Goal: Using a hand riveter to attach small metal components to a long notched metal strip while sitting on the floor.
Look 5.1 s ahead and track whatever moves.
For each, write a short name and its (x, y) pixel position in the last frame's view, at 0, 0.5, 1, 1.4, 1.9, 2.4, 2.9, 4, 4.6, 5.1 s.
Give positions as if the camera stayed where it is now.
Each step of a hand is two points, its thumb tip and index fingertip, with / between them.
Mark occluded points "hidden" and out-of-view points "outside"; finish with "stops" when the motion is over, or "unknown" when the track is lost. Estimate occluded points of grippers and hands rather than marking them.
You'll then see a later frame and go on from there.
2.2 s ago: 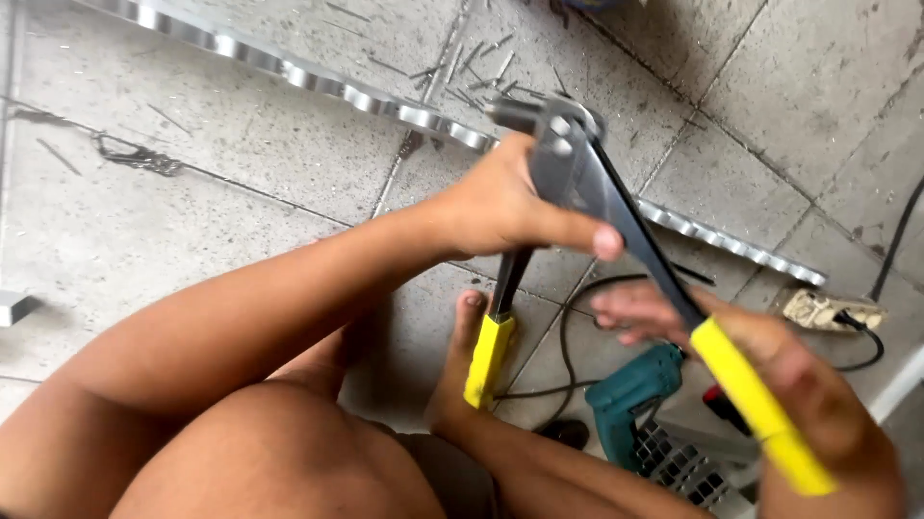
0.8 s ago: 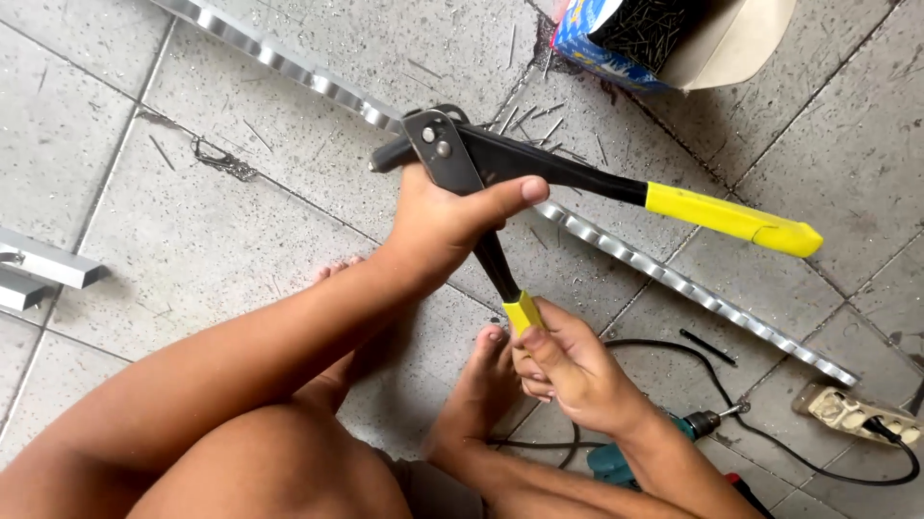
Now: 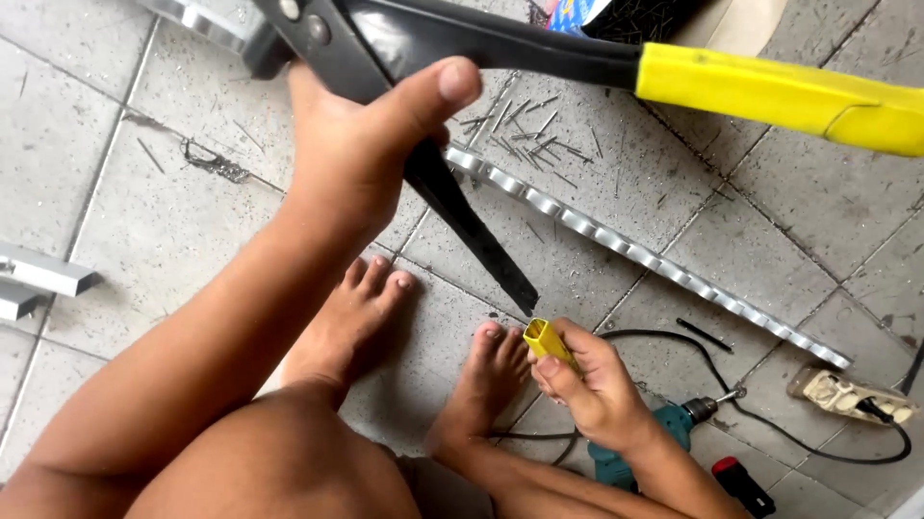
black hand riveter with yellow handles: (361, 55) (332, 64) (323, 61) (346, 86) (412, 140) (468, 183) (434, 352) (465, 340) (477, 224) (585, 248)
yellow handle grip sleeve: (549, 343) (606, 331) (615, 315) (574, 325) (557, 323) (527, 306) hidden (240, 324) (463, 343) (559, 349)
small silver blind rivet: hidden hidden hidden hidden hidden hidden hidden (480, 306) (341, 131) hidden
left hand: (459, 78)/(432, 95) (422, 69)/(403, 87) (411, 61)/(396, 85) (439, 88)/(418, 101) (522, 167)/(499, 154) (578, 244)/(531, 189) (440, 390)/(428, 349) (436, 344)/(412, 332) (542, 256)/(504, 223) (523, 298)/(501, 273)
right hand: (542, 366)/(536, 369) (584, 337)/(594, 306) (599, 329)/(590, 295) (551, 346)/(538, 307) (541, 339)/(517, 297) (509, 327)/(493, 296) (643, 146)/(648, 169) (492, 279)/(486, 271) (517, 427)/(462, 328) (589, 334)/(567, 309)

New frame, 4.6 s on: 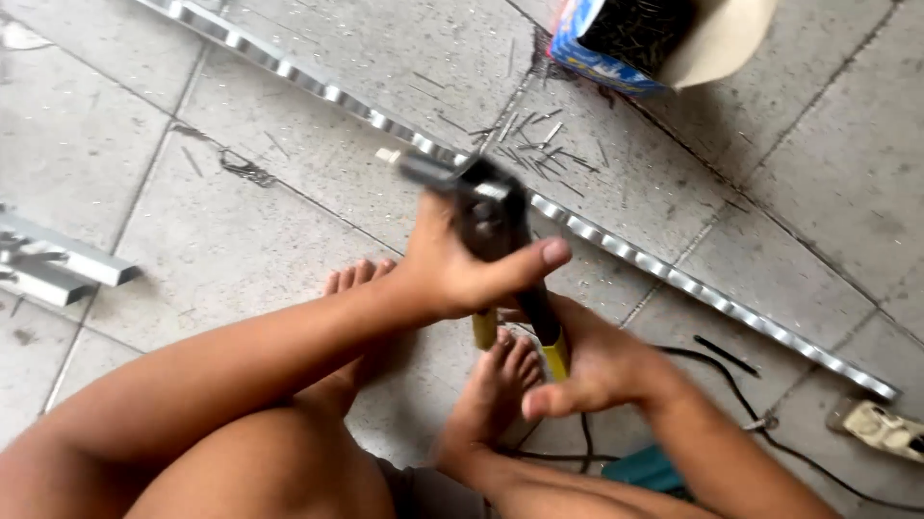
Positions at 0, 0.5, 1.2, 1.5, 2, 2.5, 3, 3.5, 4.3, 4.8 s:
black hand riveter with yellow handles: (498, 231) (607, 267) (600, 270) (609, 270) (593, 272) stops
yellow handle grip sleeve: (484, 329) (584, 363) (606, 355) (608, 342) (599, 334) (590, 325) (587, 345) stops
left hand: (551, 252)/(520, 227) (545, 307)/(526, 287) (515, 280)/(527, 210) (541, 297)/(554, 237) (614, 217)/(630, 272) (595, 251)/(586, 285) (598, 231)/(602, 289) (600, 231)/(604, 285) (594, 225)/(600, 289) (596, 236)/(596, 288)
right hand: (535, 414)/(487, 329) (612, 347)/(592, 326) (620, 328)/(600, 327) (583, 337)/(598, 342) (558, 309)/(581, 328) (622, 378)/(616, 330) (562, 362)/(583, 343) (567, 344)/(578, 343) (568, 352)/(587, 359) (606, 381)/(614, 370)

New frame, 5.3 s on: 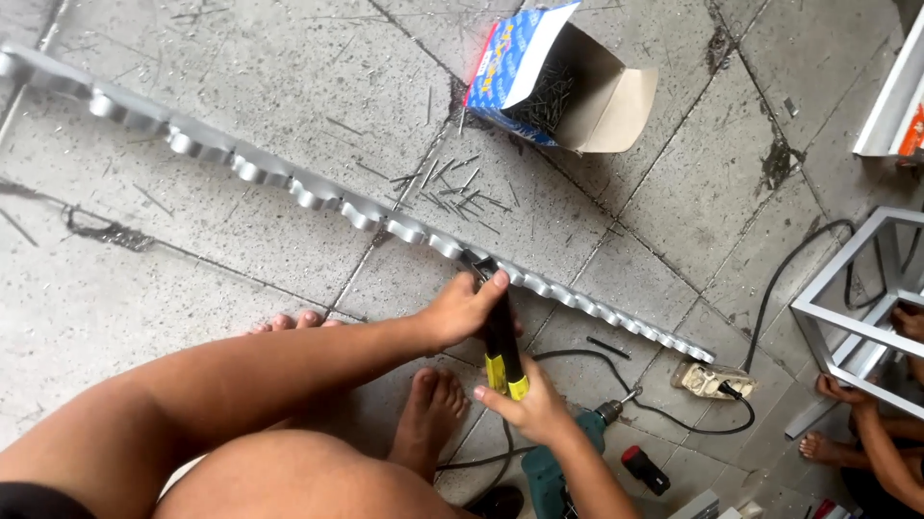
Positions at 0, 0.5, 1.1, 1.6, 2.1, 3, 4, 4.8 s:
black hand riveter with yellow handles: (497, 308) (498, 303) (517, 316) (523, 321) (521, 322) (535, 290) (422, 404) (442, 400)
yellow handle grip sleeve: (495, 371) (502, 372) (510, 373) (515, 383) (494, 384) (428, 387) hidden hidden
left hand: (506, 273)/(506, 316) (516, 276)/(516, 311) (531, 289)/(517, 323) (534, 287)/(521, 319) (552, 283)/(537, 324) (536, 368)/(539, 332) (398, 399)/(368, 416) (439, 403)/(419, 397)
right hand: (482, 394)/(490, 375) (485, 344)/(497, 360) (524, 400)/(518, 382) (514, 410)/(511, 401) (499, 358)/(509, 373) (572, 475)/(553, 427) (585, 137)/(586, 125) (496, 420)/(482, 386)

